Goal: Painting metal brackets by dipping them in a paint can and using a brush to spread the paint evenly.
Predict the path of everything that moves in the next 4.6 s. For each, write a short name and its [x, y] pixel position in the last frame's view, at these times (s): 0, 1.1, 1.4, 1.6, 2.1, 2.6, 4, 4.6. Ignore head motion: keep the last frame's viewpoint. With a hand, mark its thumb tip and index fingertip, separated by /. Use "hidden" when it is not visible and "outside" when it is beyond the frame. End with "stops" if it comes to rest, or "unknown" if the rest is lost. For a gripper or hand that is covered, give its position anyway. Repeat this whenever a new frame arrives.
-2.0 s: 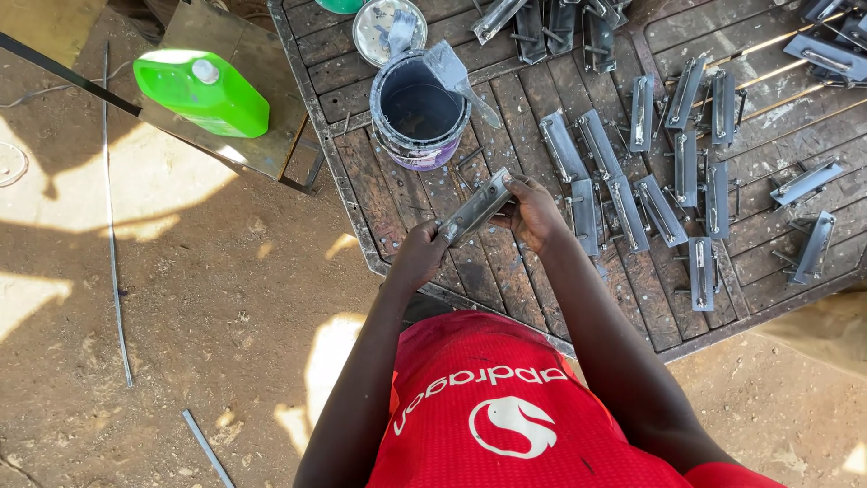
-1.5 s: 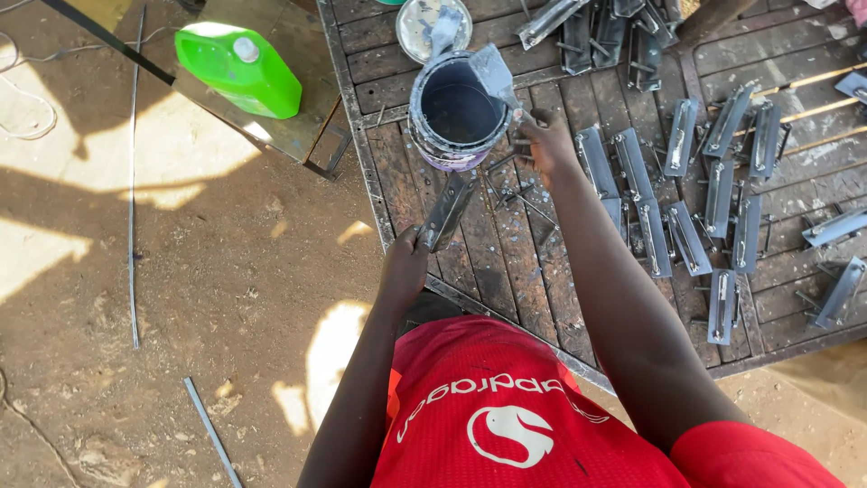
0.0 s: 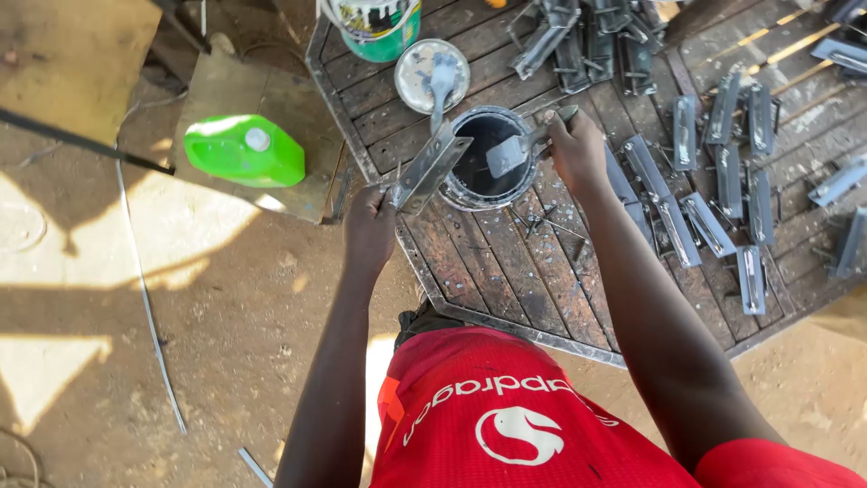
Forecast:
grey metal angle bracket: [428, 169] [469, 174] [476, 156] [471, 157] [462, 166] [460, 179] [464, 173] [473, 159]
wide paintbrush with grey-green handle: [528, 142] [563, 134] [529, 146] [509, 148] [496, 150] [531, 140] [579, 123] [543, 129]
left hand: [386, 195]/[394, 195] [431, 185]/[429, 194] [447, 173]/[449, 173] [447, 171]/[446, 172] [439, 177]/[435, 182] [427, 183]/[424, 186] [411, 182]/[411, 160] [430, 169]/[432, 171]
right hand: [553, 116]/[549, 128] [600, 108]/[590, 119] [553, 121]/[544, 128] [529, 123]/[519, 132] [518, 128]/[512, 133] [553, 121]/[548, 131] [608, 101]/[600, 111] [572, 104]/[563, 117]

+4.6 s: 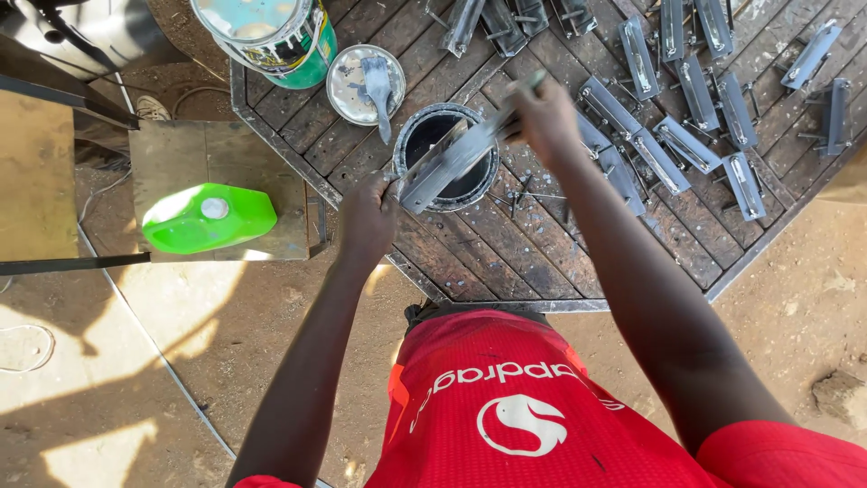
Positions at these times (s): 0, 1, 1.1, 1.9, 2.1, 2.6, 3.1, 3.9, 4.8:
grey metal angle bracket: [432, 171] [415, 145] [420, 143] [440, 145] [436, 141] [460, 143] [437, 148] [443, 152] [450, 138]
wide paintbrush with grey-green handle: [492, 127] [525, 49] [533, 43] [456, 104] [488, 90] [482, 103] [519, 103] [582, 85] [523, 160]
left hand: [393, 195]/[396, 196] [363, 168]/[373, 161] [365, 165]/[374, 158] [380, 144]/[386, 163] [375, 145]/[384, 155] [385, 142]/[395, 151] [394, 153]/[406, 160] [389, 163]/[401, 178] [438, 156]/[441, 168]
right hand: [513, 89]/[509, 104] [540, 42]/[537, 43] [555, 32]/[550, 32] [490, 73]/[487, 82] [519, 66]/[513, 72] [519, 69]/[515, 78] [549, 55]/[546, 67] [611, 51]/[611, 65] [471, 162]/[478, 154]

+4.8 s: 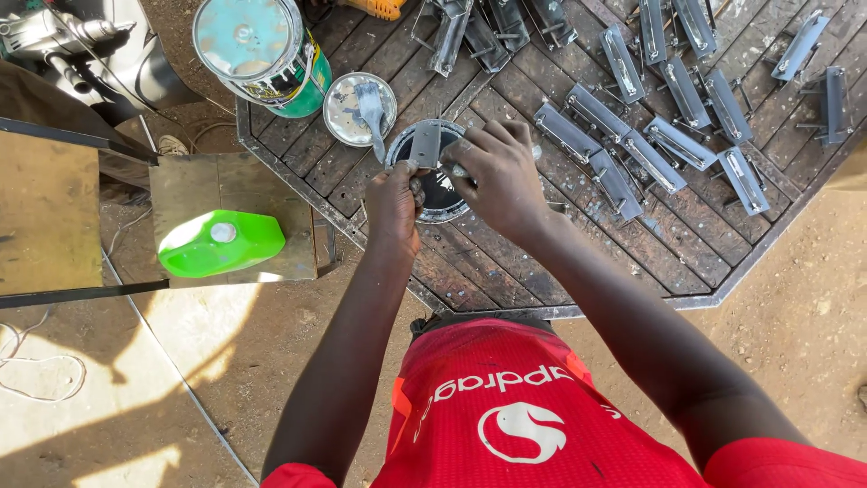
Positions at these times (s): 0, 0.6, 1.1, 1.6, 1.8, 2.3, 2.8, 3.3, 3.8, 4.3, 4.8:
grey metal angle bracket: [425, 146] [434, 173] [439, 179] [425, 180] [425, 166] [425, 157] [432, 149] [364, 162] [361, 170] [401, 171] [415, 175]
wide paintbrush with grey-green handle: [494, 163] [510, 152] [515, 143] [541, 132] [542, 129] [483, 131] [525, 90] [442, 154] [426, 151] [496, 141] [444, 158]
left hand: [416, 165]/[420, 176] [425, 161]/[434, 168] [436, 178]/[431, 169] [378, 184]/[381, 190] [382, 185]/[389, 184] [393, 174]/[393, 166] [387, 174]/[390, 171] [326, 188]/[332, 191] [327, 190]/[332, 192] [364, 187]/[369, 187] [384, 185]/[386, 185]
right hand: [446, 168]/[451, 160] [451, 159]/[454, 160] [453, 168]/[454, 166] [554, 69]/[542, 101] [576, 82]/[565, 109] [496, 102]/[494, 114] [554, 76]/[555, 91] [444, 152]/[449, 149] [424, 157]/[432, 152] [512, 122]/[506, 135] [462, 135]/[457, 147]

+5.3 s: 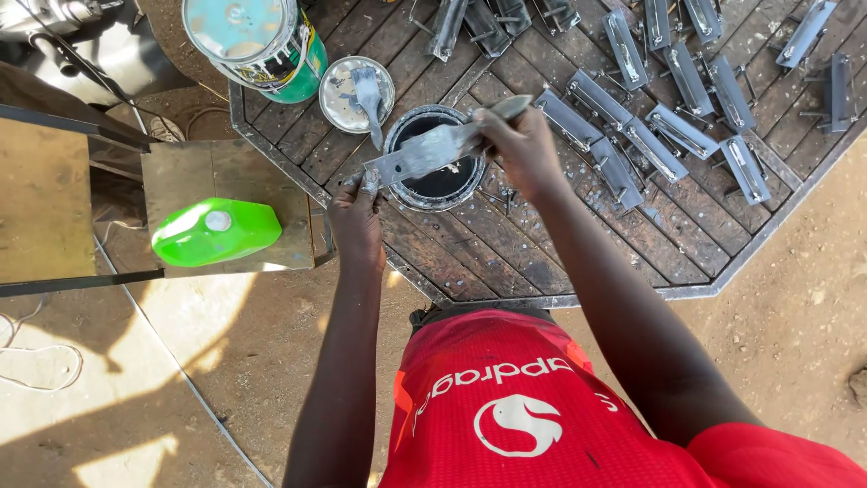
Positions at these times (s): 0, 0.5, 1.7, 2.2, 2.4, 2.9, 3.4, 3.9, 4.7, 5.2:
grey metal angle bracket: [409, 163] [409, 168] [420, 168] [458, 198] [457, 199] [435, 178] [420, 169] [457, 198] [436, 157] [402, 150]
wide paintbrush with grey-green handle: [463, 136] [470, 135] [536, 131] [477, 137] [439, 114] [562, 154] [549, 146] [443, 99] [456, 128] [557, 101]
left hand: [373, 172]/[377, 175] [363, 181]/[368, 184] [373, 184]/[375, 178] [412, 198]/[422, 189] [413, 201]/[423, 193] [385, 180]/[389, 173] [370, 170]/[374, 163] [418, 198]/[425, 199] [386, 172]/[383, 163] [351, 166]/[352, 162]
right hand: [481, 116]/[477, 123] [489, 118]/[487, 131] [549, 114]/[547, 125] [478, 114]/[490, 140] [452, 79]/[457, 105] [580, 133]/[578, 143] [559, 131]/[558, 141] [458, 71]/[454, 88] [473, 104]/[469, 110] [571, 83]/[570, 100]

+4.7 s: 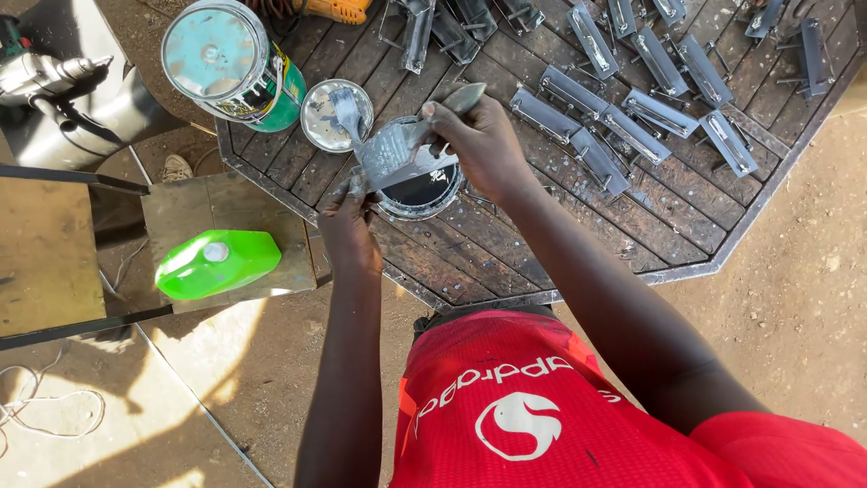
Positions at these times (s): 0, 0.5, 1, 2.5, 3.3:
grey metal angle bracket: [412, 164] [378, 162] [392, 156] [392, 139] [374, 174]
wide paintbrush with grey-green handle: [419, 133] [515, 96] [456, 125] [440, 179] [458, 113]
left hand: [364, 185]/[361, 176] [330, 183]/[331, 179] [356, 177]/[354, 173] [379, 205]/[380, 207] [350, 226]/[358, 227]
right hand: [431, 109]/[429, 115] [526, 76]/[528, 93] [474, 107]/[467, 112] [444, 173]/[434, 164] [469, 136]/[467, 115]

